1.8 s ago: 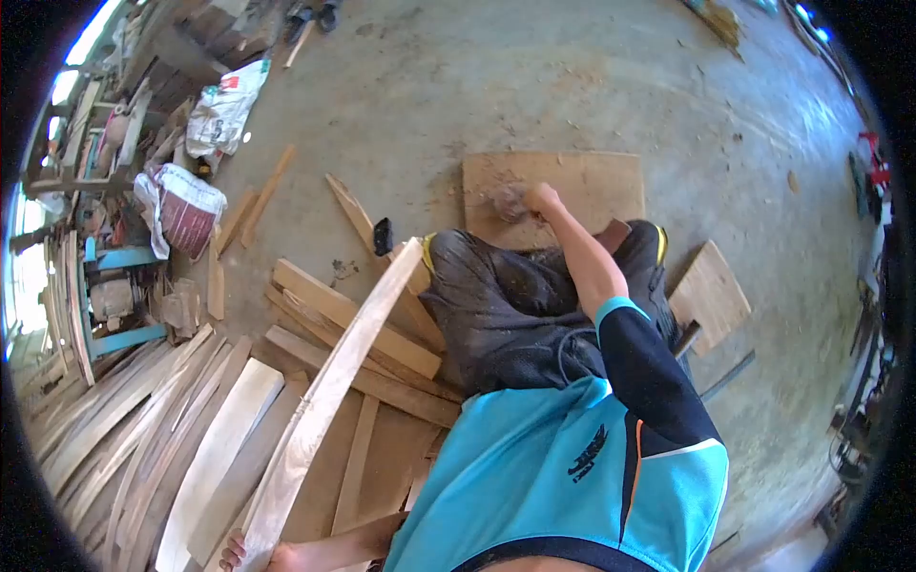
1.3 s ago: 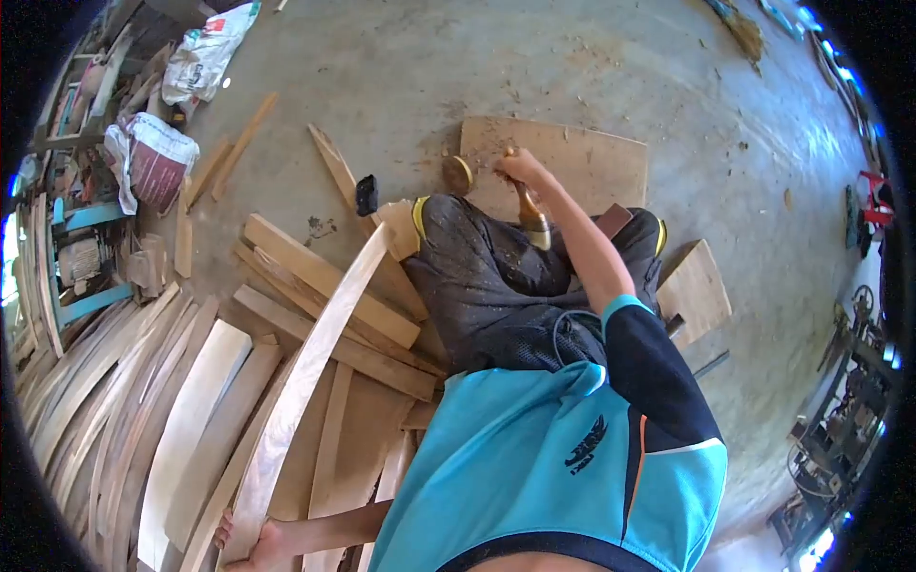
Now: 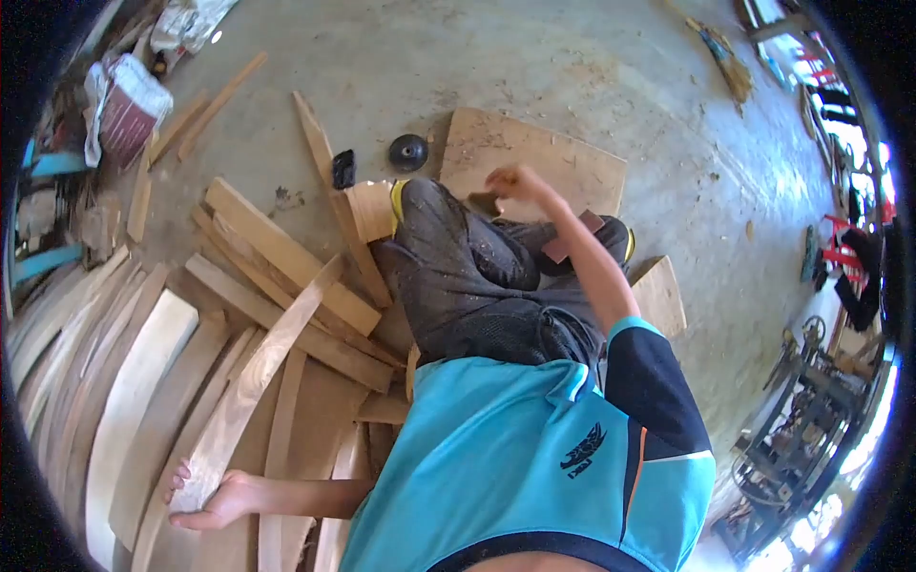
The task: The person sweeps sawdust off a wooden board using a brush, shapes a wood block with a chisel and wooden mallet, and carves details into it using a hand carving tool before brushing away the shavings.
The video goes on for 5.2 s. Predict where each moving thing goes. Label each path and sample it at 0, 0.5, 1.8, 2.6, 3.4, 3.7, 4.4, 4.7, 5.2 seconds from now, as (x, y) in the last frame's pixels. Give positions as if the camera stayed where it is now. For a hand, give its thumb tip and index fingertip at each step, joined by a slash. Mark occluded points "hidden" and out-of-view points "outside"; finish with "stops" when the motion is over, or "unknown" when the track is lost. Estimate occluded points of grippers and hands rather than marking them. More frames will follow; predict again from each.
pale wooden slat with wavy grain: (252, 380) (249, 395) (191, 418) (202, 409) (206, 396) (195, 411) stops
paintbrush with orange handle: (488, 199) (493, 182) (494, 201) (465, 168) (510, 209) (646, 225) (557, 220) (510, 213) (547, 219)
reddish-brown sandpaper piece: (572, 237) (572, 237) (572, 237) (572, 237) (572, 237) (572, 237) (407, 211) (413, 176) (411, 177)
left hand: (173, 522)/(167, 490) (185, 480)/(192, 464) (150, 457)/(155, 460) (167, 460)/(175, 457) (199, 380)/(195, 379) (479, 206)/(476, 187) (398, 244)/(398, 221) (407, 207)/(406, 185) (405, 210)/(401, 189)
right hand: (497, 186)/(492, 186) (499, 164)/(493, 163) (507, 196)/(501, 190) (472, 153)/(460, 147) (530, 195)/(527, 192) (657, 242)/(660, 233) (569, 212)/(566, 209) (526, 202)/(522, 198) (573, 216)/(570, 209)

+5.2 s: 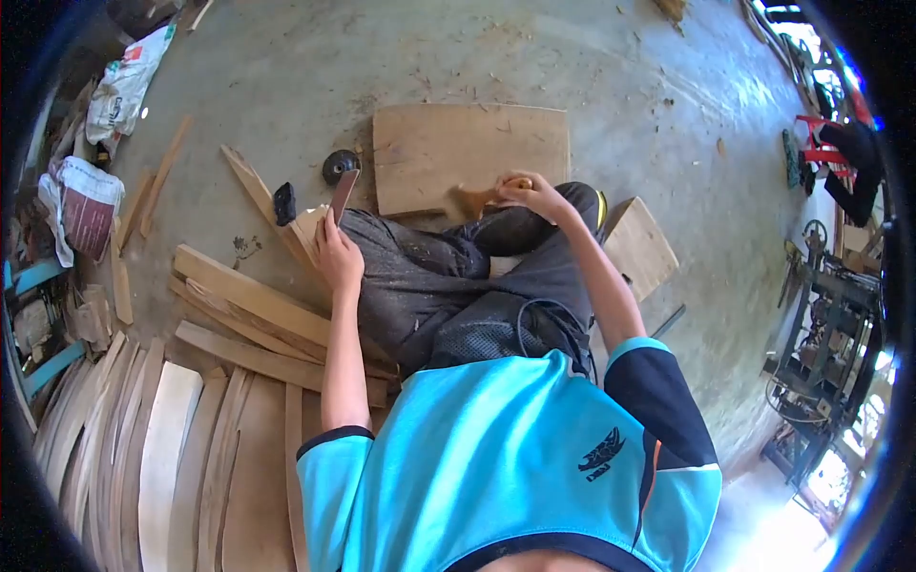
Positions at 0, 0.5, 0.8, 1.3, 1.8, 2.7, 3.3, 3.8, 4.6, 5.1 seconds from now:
paintbrush with orange handle: (487, 196) (515, 150) (516, 135) (523, 161) (522, 161) (583, 146) (546, 152) (474, 199) (386, 197) (448, 192)
right hand: (513, 185)/(508, 178) (534, 133)/(529, 129) (530, 124)/(528, 119) (545, 152)/(540, 146) (546, 144)/(540, 137) (595, 163)/(588, 173) (553, 163)/(553, 159) (502, 199)/(499, 193) (398, 194)/(400, 186) (473, 191)/(476, 188)

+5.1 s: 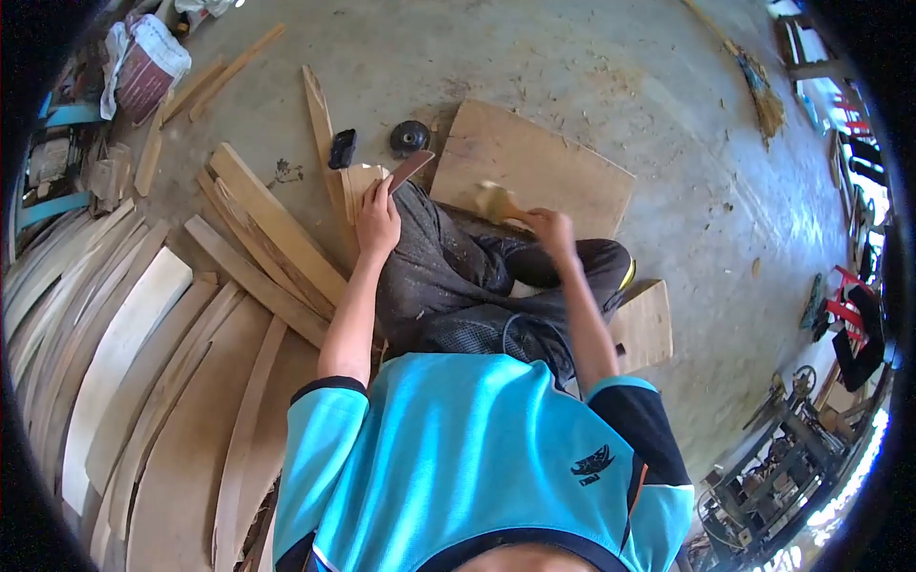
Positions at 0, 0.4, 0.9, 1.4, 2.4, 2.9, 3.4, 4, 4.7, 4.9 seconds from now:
paintbrush with orange handle: (504, 207) (513, 190) (597, 138) (518, 161) (509, 103) (480, 116) hidden hidden hidden (473, 201)
reddish-brown sandpaper piece: (409, 169) (410, 168) (410, 169) (411, 170) (418, 166) (418, 161) (332, 180) (361, 278) (374, 283) (374, 283)
left hand: (389, 196)/(389, 176) (389, 196)/(389, 176) (386, 197)/(385, 176) (387, 196)/(386, 175) (389, 197)/(390, 179) (388, 196)/(384, 182) (354, 215)/(346, 208) (378, 313)/(369, 307) (403, 375)/(383, 367) (405, 372)/(381, 367)
right hand: (527, 216)/(530, 214) (519, 183)/(520, 179) (579, 139)/(582, 134) (534, 154)/(538, 162) (512, 101)/(514, 96) (499, 112)/(495, 105) (532, 186)/(535, 168) (523, 198)/(526, 189) (591, 191)/(593, 189) (489, 188)/(485, 186)

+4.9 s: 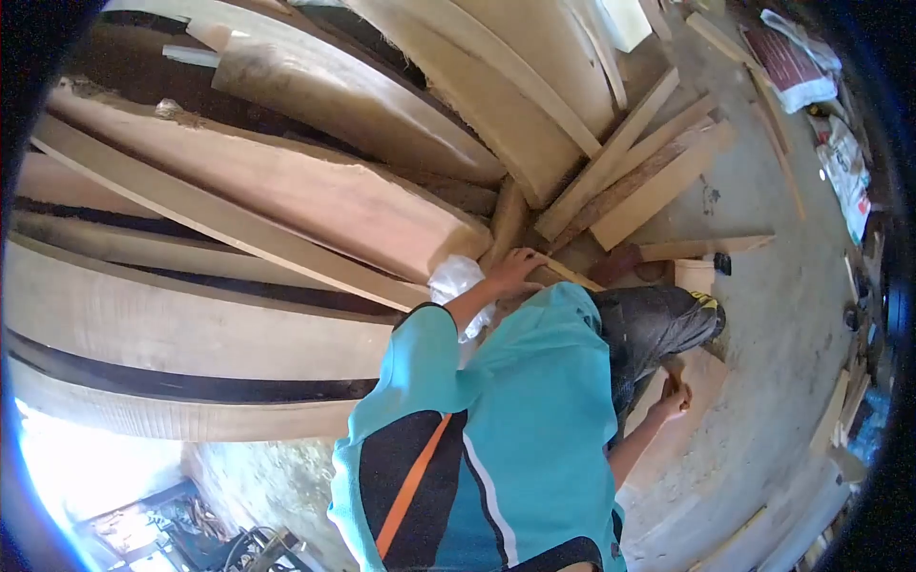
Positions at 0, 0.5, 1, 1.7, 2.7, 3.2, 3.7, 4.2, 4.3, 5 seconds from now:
pale wooden slat with wavy grain: (598, 40) (598, 40) (598, 40) outside outside outside outside outside outside (625, 66)
long thin wooden strip: hidden hidden hidden hidden outside (694, 123) stops
paintbrush with orange handle: (673, 375) (667, 384) (662, 392) (631, 456) (634, 445) (632, 448) (635, 444) (630, 439) (630, 440) (668, 412)
left hand: (539, 290)/(545, 262) (539, 291)/(543, 259) (536, 286)/(542, 260) outside outside outside outside outside outside (672, 74)/(671, 55)
right hand: (682, 391)/(681, 387) (652, 424)/(652, 426) (666, 409)/(668, 411) (631, 461)/(631, 464) (633, 450)/(638, 450) (627, 452)/(632, 452) (631, 451)/(634, 451) (620, 452)/(624, 450) (622, 452)/(625, 451) (665, 418)/(670, 419)

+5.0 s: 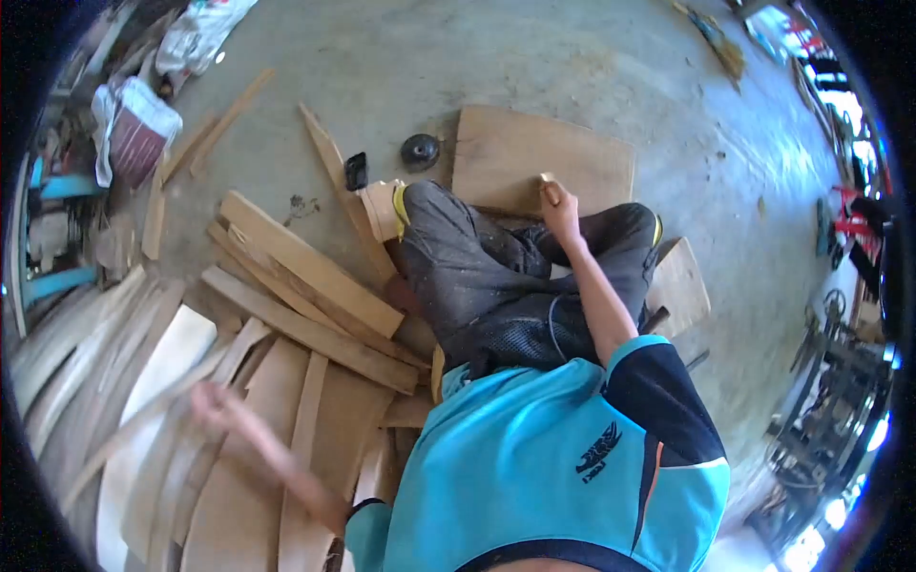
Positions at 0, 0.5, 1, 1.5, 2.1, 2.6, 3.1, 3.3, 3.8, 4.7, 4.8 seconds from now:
paintbrush with orange handle: (544, 189) (514, 195) (588, 179) (556, 195) (475, 157) (630, 164) (467, 178) (555, 156) (602, 178) stops
left hand: (217, 381)/(200, 383) (486, 315)/(445, 283) (469, 313)/(437, 281) unknown
right hand: (551, 190)/(551, 181) (540, 191)/(540, 184) (589, 183)/(595, 177) (592, 199)/(596, 198) (505, 176)/(506, 168) (658, 172)/(653, 170) (514, 173)/(513, 172) (599, 185)/(595, 181) (597, 217)/(607, 202) (592, 357)/(629, 338) (594, 359)/(629, 341)

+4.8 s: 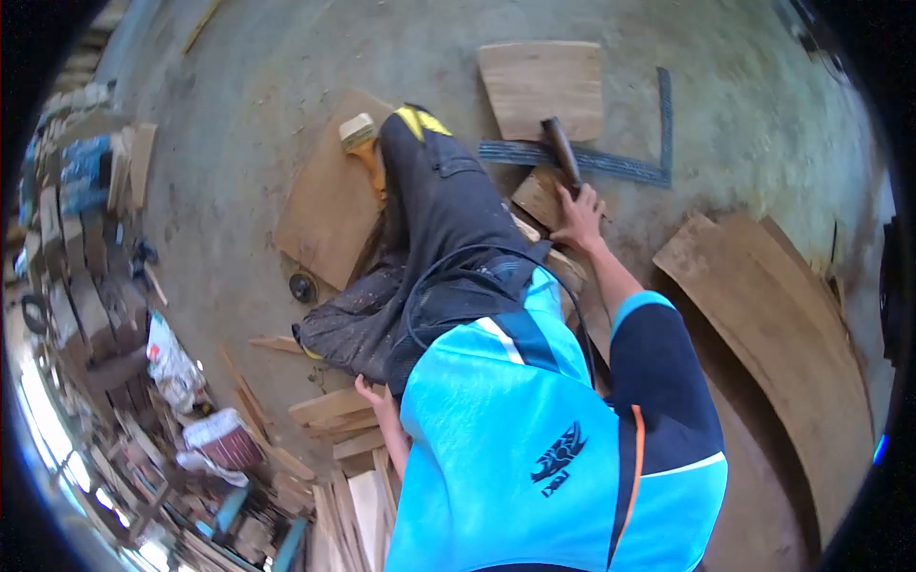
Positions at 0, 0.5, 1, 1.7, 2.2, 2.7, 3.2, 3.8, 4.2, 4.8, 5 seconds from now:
thick wood block: (545, 200) (567, 216) (584, 215) (582, 213) (458, 234) (366, 320) (307, 274) (337, 235) (334, 226) stops
large chisel with wooden handle: (568, 164) (578, 172) (588, 161) (579, 160) (408, 159) (282, 281) (243, 83) (391, 92) (261, 318) (265, 301) (268, 302)
right hand: (555, 238)/(561, 186) (586, 250)/(582, 204) (605, 245)/(597, 198) (601, 242)/(593, 199) (513, 270)/(455, 182) (339, 305)/(323, 284) (259, 142)/(239, 99) (316, 129)/(343, 139) (304, 304)/(269, 286) (541, 237)/(540, 227) (535, 237)/(538, 230)

